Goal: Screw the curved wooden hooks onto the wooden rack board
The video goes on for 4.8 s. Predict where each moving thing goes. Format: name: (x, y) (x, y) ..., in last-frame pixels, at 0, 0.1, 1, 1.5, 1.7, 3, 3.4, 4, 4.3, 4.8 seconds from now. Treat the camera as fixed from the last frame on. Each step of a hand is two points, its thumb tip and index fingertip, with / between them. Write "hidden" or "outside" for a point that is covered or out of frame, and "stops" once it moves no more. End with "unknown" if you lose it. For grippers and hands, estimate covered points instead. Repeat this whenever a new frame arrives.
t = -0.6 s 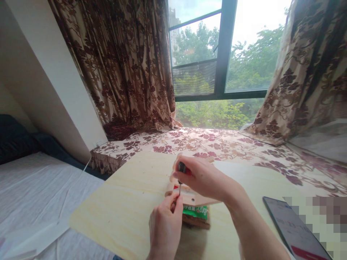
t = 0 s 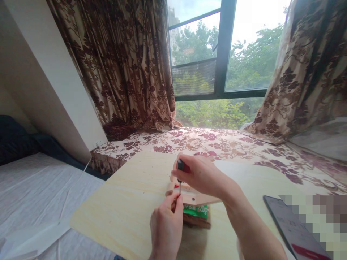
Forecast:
black and red screwdriver: (180, 174) (181, 174) (180, 172) (178, 172) (178, 171) hidden hidden hidden (165, 171) (171, 170)
right hand: (176, 173)/(180, 174) (177, 172)/(180, 173) (180, 173)/(180, 171) (174, 171)/(183, 172) (173, 170)/(184, 171) (285, 202)/(264, 192) (325, 236)/(304, 231) (341, 237)/(319, 231) (314, 215)/(300, 213) (172, 165)/(166, 163)

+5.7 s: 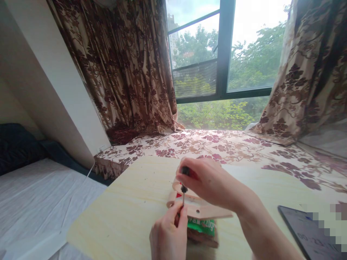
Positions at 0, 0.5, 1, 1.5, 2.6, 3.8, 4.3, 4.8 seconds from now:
left hand: (182, 208)/(185, 204) (182, 208)/(185, 205) (181, 209)/(186, 205) (180, 209)/(185, 206) (180, 210)/(185, 205) (188, 220)/(186, 201) (191, 224)/(194, 203) (194, 225)/(195, 198)
right hand: (180, 177)/(183, 181) (179, 178)/(185, 180) (179, 184)/(180, 185) (179, 177)/(182, 181) (180, 183)/(183, 187) (185, 178)/(193, 183) (184, 180)/(192, 185) (186, 177)/(186, 176)

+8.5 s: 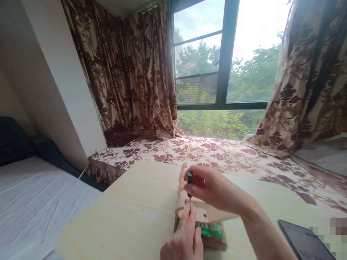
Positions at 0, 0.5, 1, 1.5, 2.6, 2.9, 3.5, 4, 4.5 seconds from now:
right hand: (187, 186)/(191, 188) (186, 187)/(191, 190) (188, 181)/(198, 186) (187, 182)/(194, 185) (187, 178)/(197, 185) (187, 179)/(196, 186) (185, 182)/(192, 187) (194, 196)/(191, 196) (197, 197)/(188, 195)

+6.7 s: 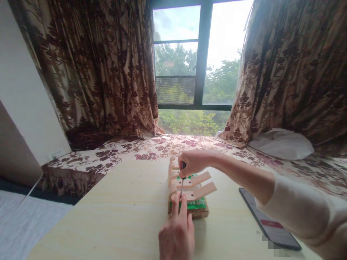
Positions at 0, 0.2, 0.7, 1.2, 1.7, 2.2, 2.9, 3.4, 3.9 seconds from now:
right hand: (182, 179)/(182, 173) (186, 178)/(181, 179) (182, 185)/(180, 179) (188, 183)/(182, 179) (188, 183)/(183, 181) (184, 183)/(181, 178) (188, 186)/(183, 183) (183, 180)/(179, 172) (184, 178)/(181, 174)

